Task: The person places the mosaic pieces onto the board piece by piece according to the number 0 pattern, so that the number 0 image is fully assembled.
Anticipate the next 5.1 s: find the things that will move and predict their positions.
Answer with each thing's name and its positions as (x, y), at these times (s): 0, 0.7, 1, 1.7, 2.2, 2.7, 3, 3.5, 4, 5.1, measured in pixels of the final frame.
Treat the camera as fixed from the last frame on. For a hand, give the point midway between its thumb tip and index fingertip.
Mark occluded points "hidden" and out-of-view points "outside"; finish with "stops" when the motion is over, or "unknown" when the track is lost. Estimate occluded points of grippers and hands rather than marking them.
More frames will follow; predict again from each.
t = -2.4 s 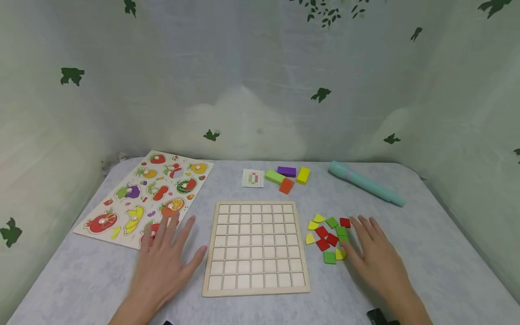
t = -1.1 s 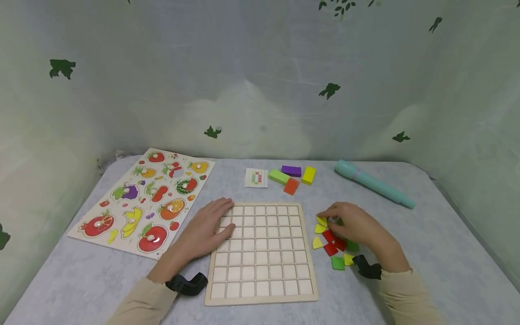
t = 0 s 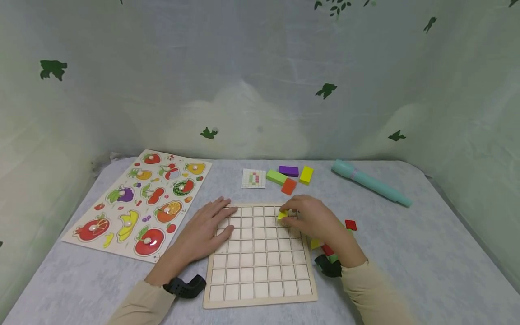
yellow quarter-circle mosaic tile: (282, 216) (249, 221) stops
red square mosaic tile: (327, 236) (327, 236) (327, 236) (327, 236) (327, 236) (327, 236) (325, 236) (324, 232) (313, 226) (266, 217)
right hand: (272, 219) (239, 223) (238, 223) (259, 223) (288, 223) (313, 228) (316, 233) (315, 232) (305, 228) (258, 219)

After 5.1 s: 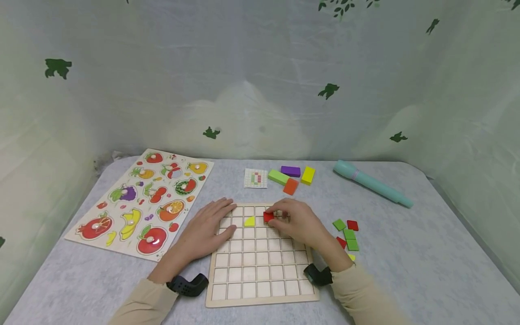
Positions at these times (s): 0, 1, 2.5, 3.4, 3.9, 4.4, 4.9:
yellow quarter-circle mosaic tile: (318, 227) (318, 227) (312, 220) (306, 215) (288, 216) (276, 218) (271, 221)
right hand: (260, 219) (255, 219) (306, 215) (296, 217) (277, 218) (265, 221) (260, 223)

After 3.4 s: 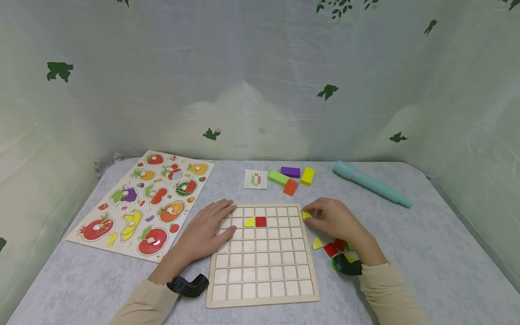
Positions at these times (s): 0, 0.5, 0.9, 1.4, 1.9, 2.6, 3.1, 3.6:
yellow quarter-circle mosaic tile: (306, 215) (288, 217) (276, 218) (271, 221) stops
right hand: (296, 217) (277, 219) (265, 222) (260, 223) (285, 213) (312, 215) (334, 220) (341, 226)

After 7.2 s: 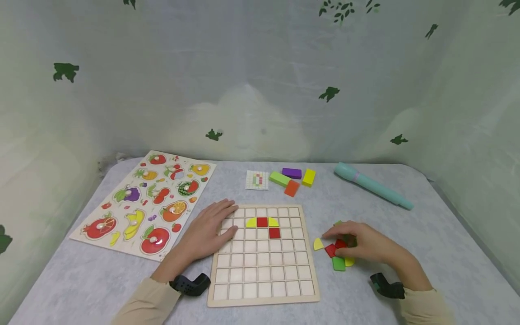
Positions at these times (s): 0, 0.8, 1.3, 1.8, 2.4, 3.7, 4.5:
red square mosaic tile: (331, 250) (328, 243) (312, 236) (292, 239) (279, 244) (275, 244) (275, 244)
right hand: (321, 245) (319, 244) (303, 237) (284, 241) (273, 250) (307, 243) (327, 246)

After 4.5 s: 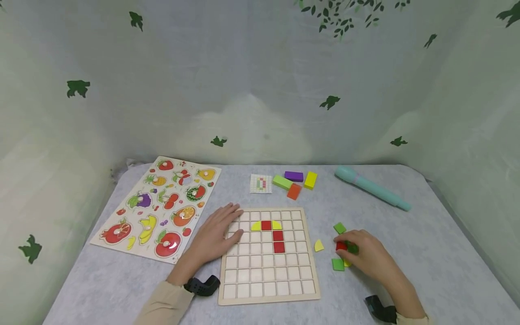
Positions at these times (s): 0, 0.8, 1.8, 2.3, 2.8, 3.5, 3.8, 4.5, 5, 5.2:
red square mosaic tile: (341, 246) (308, 251) (279, 259) stops
yellow quarter-circle mosaic tile: (318, 246) (318, 246) (318, 246) (318, 246) (318, 246) (318, 246) (317, 245) (312, 247) (289, 266) (284, 273)
right hand: (327, 247) (294, 253) (267, 261) (270, 261) (289, 254) (308, 245) (307, 245) (302, 248) (279, 267) (273, 274)

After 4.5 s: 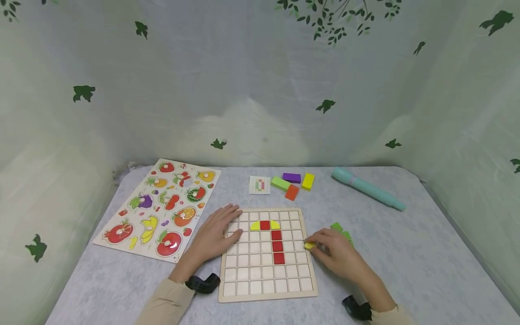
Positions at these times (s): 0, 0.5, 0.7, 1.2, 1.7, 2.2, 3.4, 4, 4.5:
yellow quarter-circle mosaic tile: (310, 246) (287, 264) (282, 271) stops
green square mosaic tile: (335, 261) (335, 261) (335, 261) (335, 261) (334, 261) (334, 261) (310, 259) (283, 267) (269, 273)
right hand: (300, 246) (277, 265) (272, 271) (272, 271) (288, 265) (316, 257) (300, 261) (273, 269) (259, 276)

